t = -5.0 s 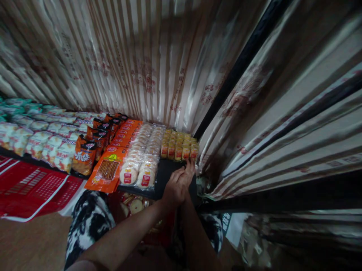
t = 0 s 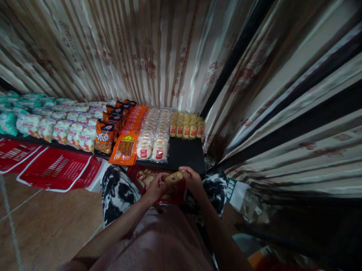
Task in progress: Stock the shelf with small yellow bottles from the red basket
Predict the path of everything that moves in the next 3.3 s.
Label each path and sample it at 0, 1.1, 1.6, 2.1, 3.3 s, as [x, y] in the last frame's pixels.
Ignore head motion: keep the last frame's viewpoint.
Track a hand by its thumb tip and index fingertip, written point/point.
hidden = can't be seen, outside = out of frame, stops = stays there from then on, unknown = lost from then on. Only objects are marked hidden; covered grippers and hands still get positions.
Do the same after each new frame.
small yellow snack pack with red label: [174, 178] [178, 166] [184, 160] [183, 157] [187, 150]
left hand: [170, 185]/[168, 177] [176, 158]/[173, 164] [181, 155]/[181, 155] [181, 156]/[180, 148] [183, 154]/[180, 151]
right hand: [182, 170]/[179, 169] [181, 169]/[179, 164] [187, 163]/[184, 161] [187, 160]/[185, 159] [193, 148]/[199, 140]

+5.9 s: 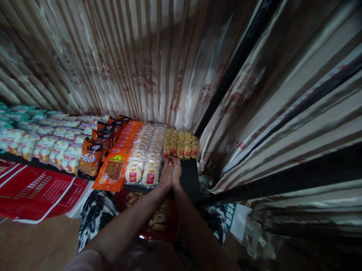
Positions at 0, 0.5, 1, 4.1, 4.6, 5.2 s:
large red snack bag: [154, 216] [154, 216] [154, 216] [145, 213] stops
right hand: [171, 165]/[168, 159] [171, 165]/[167, 161] [173, 178]/[168, 172] unknown

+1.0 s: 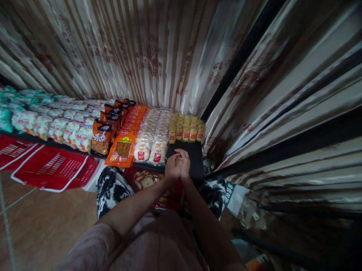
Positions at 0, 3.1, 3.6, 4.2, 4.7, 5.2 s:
left hand: [179, 160]/[181, 156] [156, 193]/[160, 191] [155, 189]/[156, 188] [155, 189]/[155, 187] [155, 189]/[155, 184] [157, 185]/[157, 185]

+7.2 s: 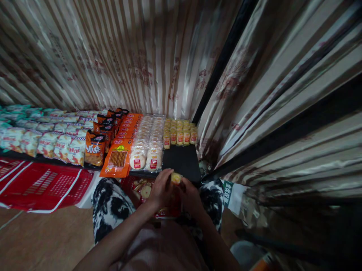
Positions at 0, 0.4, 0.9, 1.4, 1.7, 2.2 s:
small yellow snack pack with red label: [176, 178] [179, 165] [178, 153] [176, 144] [174, 142] [173, 141]
left hand: [170, 184]/[174, 172] [173, 184]/[178, 171] [179, 165]/[181, 160] [180, 153]/[180, 149] [179, 149]/[178, 146] [177, 148]/[177, 145]
right hand: [177, 185]/[176, 183] [180, 169]/[179, 164] [180, 158]/[182, 150] [179, 150]/[179, 145] [178, 147]/[178, 142] [177, 150]/[176, 145]

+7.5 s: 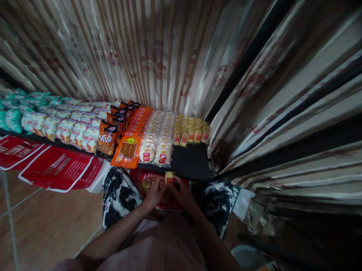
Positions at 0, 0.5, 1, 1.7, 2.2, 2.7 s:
small yellow snack pack with red label: [169, 179] [178, 177] [183, 176] [186, 169] [189, 162] [195, 150]
left hand: [167, 185]/[168, 180] [170, 182]/[174, 178] [175, 172]/[174, 167] [181, 166]/[182, 160] [186, 161]/[188, 154] [191, 156]/[194, 152]
right hand: [170, 184]/[169, 177] [180, 179]/[179, 172] [187, 178]/[187, 174] [189, 173]/[189, 171] [188, 168]/[191, 162] [193, 155]/[197, 151]

